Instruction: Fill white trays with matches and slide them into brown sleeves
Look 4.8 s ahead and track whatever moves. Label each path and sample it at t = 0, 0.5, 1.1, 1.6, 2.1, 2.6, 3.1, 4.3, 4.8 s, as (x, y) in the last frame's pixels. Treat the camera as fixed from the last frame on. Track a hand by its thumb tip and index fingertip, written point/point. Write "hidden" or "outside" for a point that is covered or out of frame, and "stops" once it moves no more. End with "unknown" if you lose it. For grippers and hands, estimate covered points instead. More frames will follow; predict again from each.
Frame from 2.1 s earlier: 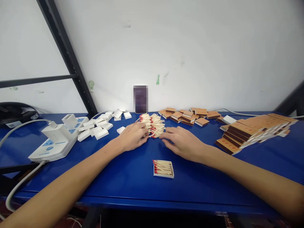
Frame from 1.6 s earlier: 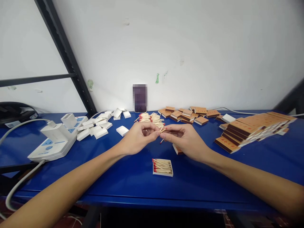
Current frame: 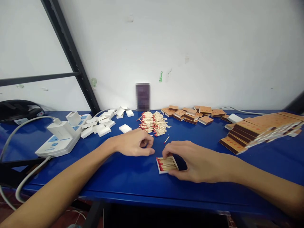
left hand: (155, 154)/(146, 153) (162, 170)/(153, 164) (155, 147)/(148, 149) (139, 134)/(142, 134) (147, 138)/(147, 139) (144, 139)/(144, 139) (148, 140)/(149, 138) (153, 142)/(157, 136) (152, 142)/(157, 137)
right hand: (171, 172)/(166, 163) (167, 177)/(164, 165) (166, 160)/(165, 154) (167, 139)/(170, 143) (163, 136)/(164, 137) (163, 138)/(163, 140) stops

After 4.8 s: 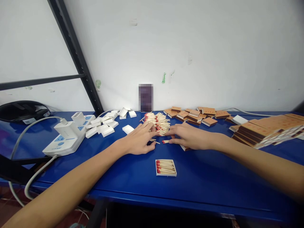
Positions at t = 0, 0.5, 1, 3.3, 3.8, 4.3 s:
small bunch of matches: (166, 142) (166, 145) (171, 147) hidden hidden hidden
left hand: (155, 143)/(160, 138) (161, 140)/(161, 141) (154, 138)/(153, 142) unknown
right hand: (167, 141)/(164, 140) (172, 146)/(173, 146) (177, 149)/(181, 150) (173, 161)/(176, 166) (149, 162)/(153, 161) (165, 142)/(158, 139)

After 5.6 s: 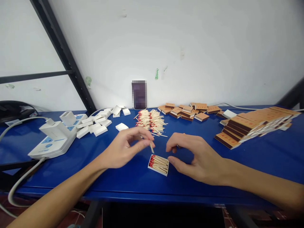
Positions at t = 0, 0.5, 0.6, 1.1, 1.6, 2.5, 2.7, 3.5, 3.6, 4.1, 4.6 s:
white matchbox tray: (159, 165) (159, 165) (159, 165) (159, 159) (160, 159) (161, 157) (162, 159) (161, 157) (161, 156) (160, 157) (154, 158)
brown matchbox sleeve: (182, 138) (182, 138) (181, 139) (184, 164) (178, 160) (178, 158) (180, 161) (179, 159) (180, 160) (175, 159) (165, 158)
left hand: (152, 141)/(155, 142) (155, 174)/(163, 156) (155, 176)/(163, 156) (158, 169)/(158, 152) (158, 171)/(158, 151) (159, 165)/(158, 148) (159, 167)/(158, 151) (158, 160)/(158, 152) (158, 160)/(158, 152) (160, 163)/(161, 151) (161, 176)/(163, 154)
right hand: (170, 157)/(170, 156) (181, 148)/(178, 135) (180, 144)/(179, 135) (181, 176)/(176, 162) (177, 169)/(174, 159) (176, 168)/(174, 155) (178, 173)/(176, 160) (176, 170)/(174, 158) (176, 172)/(175, 158) (171, 169)/(171, 156) (164, 167)/(163, 158)

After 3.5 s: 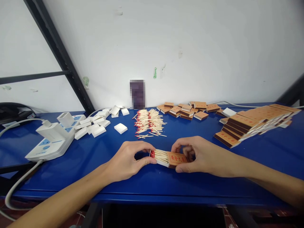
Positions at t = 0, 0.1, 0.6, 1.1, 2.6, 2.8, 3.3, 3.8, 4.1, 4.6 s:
white matchbox tray: (160, 157) (160, 157) (159, 157) (153, 159) (152, 158) (154, 156) (156, 158) hidden hidden hidden
brown matchbox sleeve: (178, 160) (179, 160) (173, 159) (164, 158) (164, 158) (165, 156) (167, 157) (230, 136) (227, 135) hidden
white matchbox tray: (121, 129) (121, 129) (121, 129) (121, 129) (121, 129) (121, 129) (121, 129) (122, 130) (126, 135) (151, 158)
left hand: (157, 160)/(157, 152) (157, 160)/(157, 152) (158, 164)/(159, 151) (160, 177)/(161, 154) (156, 152)/(162, 143) (157, 160)/(163, 144) (158, 163)/(163, 145) (123, 136)/(125, 134) (126, 142)/(126, 142) (162, 158)/(159, 154)
right hand: (175, 171)/(173, 158) (175, 172)/(175, 158) (170, 170)/(171, 156) (163, 167)/(162, 158) (165, 164)/(158, 155) (165, 161)/(159, 153) (168, 164)/(160, 154) (234, 142)/(230, 137) (228, 140)/(226, 136) (184, 123)/(181, 120)

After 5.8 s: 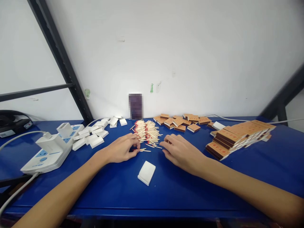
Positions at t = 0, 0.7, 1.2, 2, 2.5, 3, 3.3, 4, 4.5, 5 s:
few red-tipped matches: (145, 150) (142, 153) (139, 156) (136, 155) (130, 160) (132, 158) (138, 155) hidden hidden hidden
left hand: (138, 150)/(138, 151) (139, 153)/(140, 154) (134, 155)/(136, 157) (134, 155)/(132, 155) (124, 164)/(126, 163) (126, 161)/(129, 161) (133, 159)/(139, 157) (138, 149)/(138, 148) (143, 149)/(141, 153) (143, 153)/(140, 154)
right hand: (165, 150)/(163, 149) (152, 145)/(154, 146) (160, 154)/(162, 157) (156, 178)/(146, 168) (152, 180)/(151, 168) (151, 180)/(151, 167) (151, 177)/(153, 165) (153, 152)/(153, 155) (151, 152)/(152, 155) (157, 144)/(157, 145)

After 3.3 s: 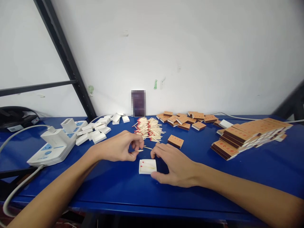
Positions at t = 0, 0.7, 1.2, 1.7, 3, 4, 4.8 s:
left hand: (135, 155)/(140, 152) (140, 146)/(140, 145) (145, 146)/(143, 149) (144, 149)/(142, 150) (137, 140)/(136, 142) (132, 151)/(132, 153) (147, 161)/(142, 156)
right hand: (153, 173)/(155, 161) (155, 148)/(156, 152) (154, 149)/(154, 152) (159, 140)/(159, 142) (153, 166)/(157, 168) (157, 140)/(159, 141) (157, 142)/(159, 145)

